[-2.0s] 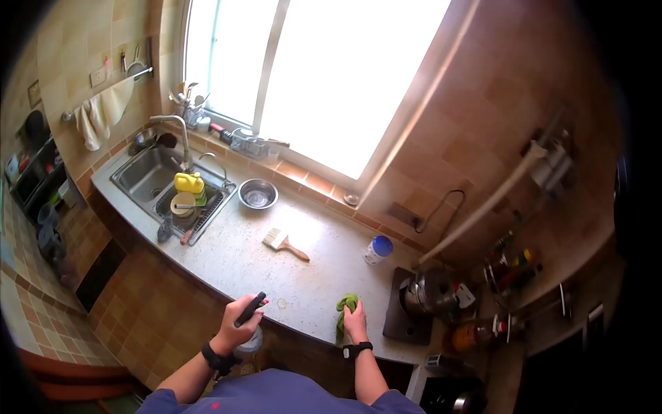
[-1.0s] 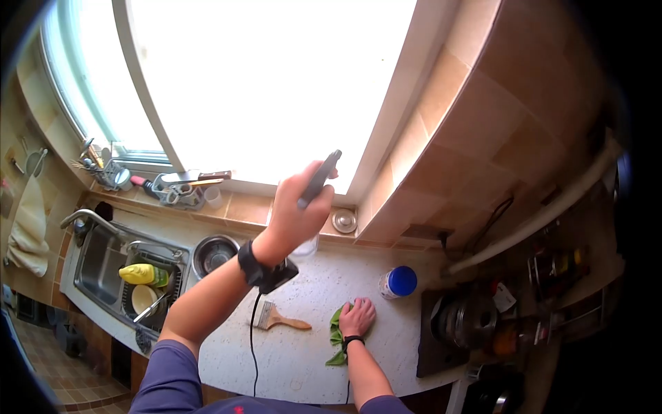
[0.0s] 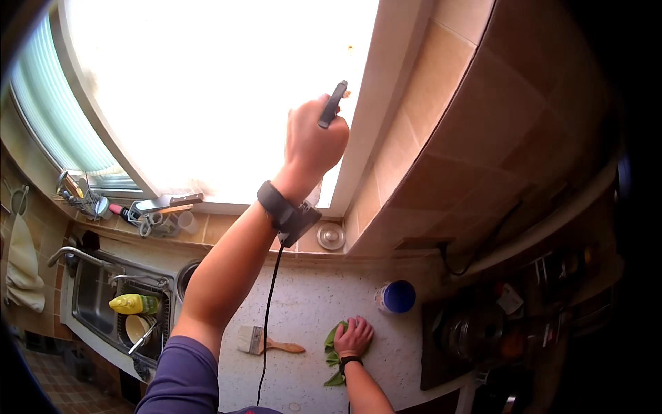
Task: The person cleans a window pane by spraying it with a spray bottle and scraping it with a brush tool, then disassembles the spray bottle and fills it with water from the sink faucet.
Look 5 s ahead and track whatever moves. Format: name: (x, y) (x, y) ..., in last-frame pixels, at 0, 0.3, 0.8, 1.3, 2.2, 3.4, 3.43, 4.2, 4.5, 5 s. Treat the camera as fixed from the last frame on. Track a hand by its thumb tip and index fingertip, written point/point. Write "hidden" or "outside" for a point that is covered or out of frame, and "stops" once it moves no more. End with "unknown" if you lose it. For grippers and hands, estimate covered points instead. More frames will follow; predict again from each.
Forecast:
clear spray bottle with black trigger head: (324, 147) (323, 144) (324, 142) (324, 136) (307, 177) (317, 177) (318, 178) (312, 193) (311, 198) (316, 203)
left hand: (329, 117)/(334, 117) (328, 112)/(333, 111) (328, 108)/(333, 108) (328, 101)/(336, 104) (312, 149)/(317, 148) (322, 154)/(325, 154) (322, 155)/(325, 155) (322, 168)/(323, 169) (323, 175)/(324, 176) (327, 179)/(329, 180)

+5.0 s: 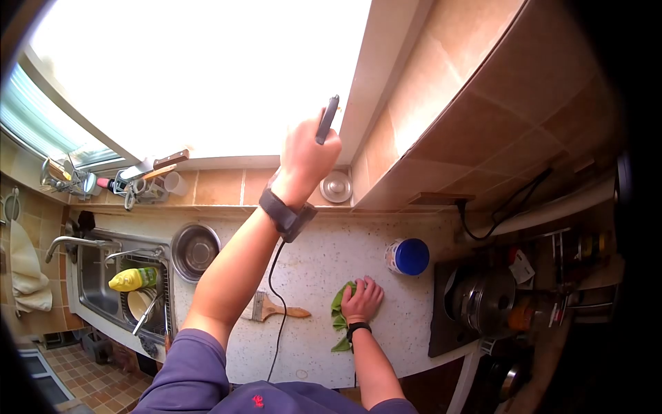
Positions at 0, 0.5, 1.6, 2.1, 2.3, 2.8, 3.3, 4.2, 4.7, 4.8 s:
clear spray bottle with black trigger head: (311, 155) (319, 139) (306, 160) (304, 162) (305, 165) (303, 175) (306, 187) (287, 181) stops
left hand: (324, 126)/(328, 127) (330, 110)/(337, 108) (318, 142)/(318, 140) (317, 145)/(317, 144) (317, 147)/(317, 145) (311, 160)/(312, 159) (315, 172)/(314, 170) (294, 166)/(296, 165) stops

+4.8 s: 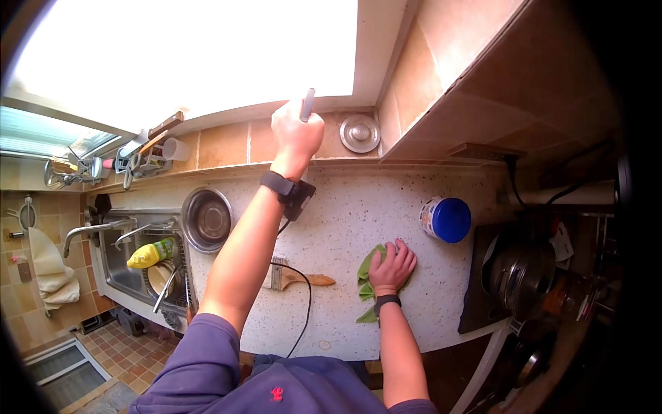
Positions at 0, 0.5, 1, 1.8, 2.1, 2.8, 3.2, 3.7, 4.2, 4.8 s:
clear spray bottle with black trigger head: (301, 136) (295, 140) (285, 151) (239, 347) outside outside hidden hidden hidden hidden
wooden-handled paintbrush: (293, 275) (293, 275) (293, 275) (293, 275) (293, 275) (291, 293) outside hidden hidden hidden
left hand: (305, 112)/(309, 111) (298, 111)/(303, 110) (282, 113)/(286, 111) (232, 330)/(234, 317) outside outside/(87, 405) unknown
right hand: (379, 251)/(389, 245) (378, 251)/(389, 245) (379, 251)/(389, 245) (379, 253)/(390, 248) (326, 276)/(330, 261) (306, 315)/(319, 302) outside unknown

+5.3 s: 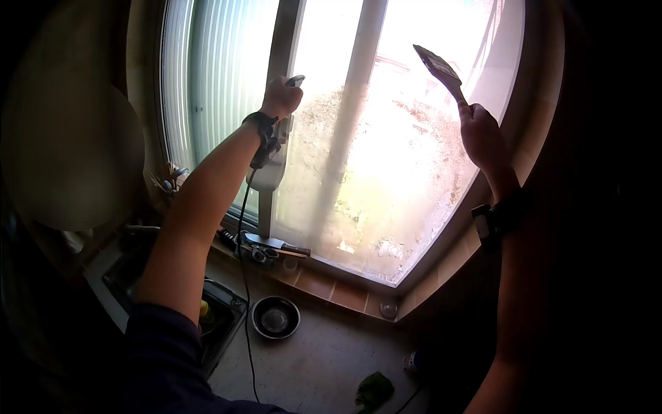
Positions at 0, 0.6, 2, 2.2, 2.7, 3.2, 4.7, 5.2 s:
clear spray bottle with black trigger head: (275, 142) (347, 145) (290, 159) (291, 157) (278, 144) (275, 151) (264, 177) (259, 212)
wooden-handled paintbrush: (448, 80) (449, 102) (342, 104) (392, 87) (375, 75) (352, 53) (316, 123) (314, 139)
left hand: (294, 89)/(294, 93) (368, 103)/(369, 104) (297, 114)/(301, 111) (297, 111)/(303, 98) (289, 101)/(295, 89) (284, 107)/(292, 92) (276, 134)/(282, 124) (271, 175)/(274, 173)
right hand: (462, 101)/(467, 119) (457, 124)/(463, 138) (353, 129)/(361, 112) (383, 111)/(394, 101) (375, 100)/(382, 84) (360, 78)/(360, 65) (337, 125)/(334, 113) (332, 160)/(327, 143)

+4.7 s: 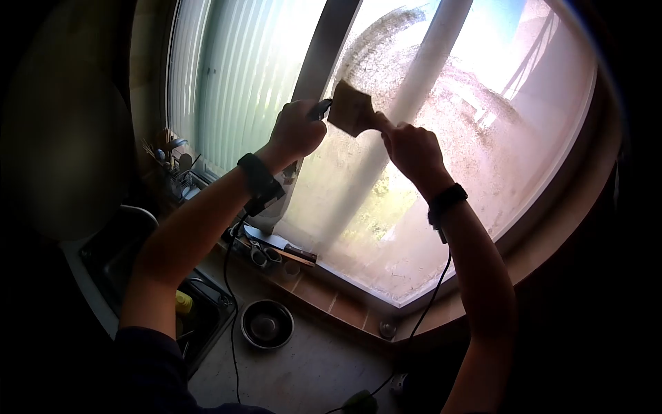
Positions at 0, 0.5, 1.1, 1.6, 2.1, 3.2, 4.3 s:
clear spray bottle with black trigger head: (287, 174) (272, 217) (268, 231) (324, 186) (358, 157) (350, 116) (406, 138)
wooden-handled paintbrush: (363, 117) (355, 136) (320, 199) (395, 140) (477, 104) (451, 69) (536, 119)
left hand: (312, 120)/(321, 109) (294, 172)/(298, 169) (288, 196)/(293, 194) (347, 144)/(362, 135) (388, 103)/(392, 103) (385, 59)/(383, 59) (447, 86)/(450, 80)
right hand: (393, 126)/(390, 109) (374, 166)/(372, 144) (348, 207)/(341, 188) (420, 161)/(427, 144) (470, 133)/(478, 120) (454, 104)/(460, 91) (530, 144)/(535, 135)

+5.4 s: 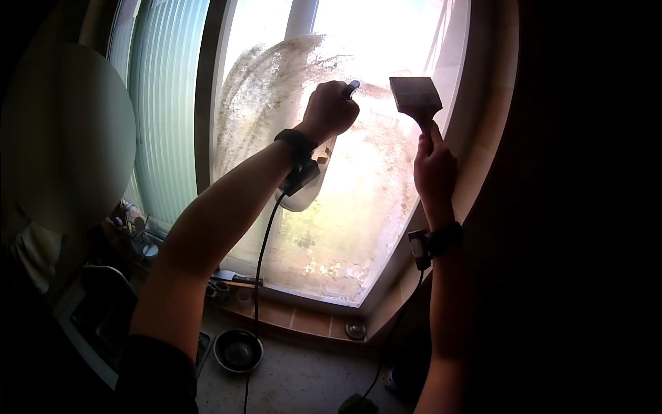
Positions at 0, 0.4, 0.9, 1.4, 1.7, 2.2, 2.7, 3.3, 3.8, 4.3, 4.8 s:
clear spray bottle with black trigger head: (319, 155) (300, 167) (281, 159) (298, 157) (298, 158) (286, 159) (276, 149) (326, 168) (342, 175) (354, 197) (365, 235)
wooden-handled paintbrush: (421, 109) (362, 105) (394, 87) (390, 84) (399, 81) (347, 85) (343, 79) (404, 111) (399, 139) (416, 154) (390, 181)
left hand: (345, 99)/(343, 102) (313, 107)/(316, 108) (302, 104)/(307, 95) (320, 100)/(332, 84) (323, 102)/(334, 90) (309, 102)/(320, 95) (299, 92)/(310, 84) (357, 114)/(363, 108) (376, 127)/(389, 109) (393, 156)/(404, 151) (399, 192)/(400, 193)
right hand: (424, 133)/(430, 122) (380, 130)/(387, 116) (381, 113)/(388, 101) (401, 109)/(407, 97) (387, 112)/(394, 97) (361, 112)/(366, 99) (355, 104)/(364, 94) (400, 139)/(407, 133) (397, 170)/(404, 160) (409, 181)/(417, 170) (388, 219)/(397, 206)

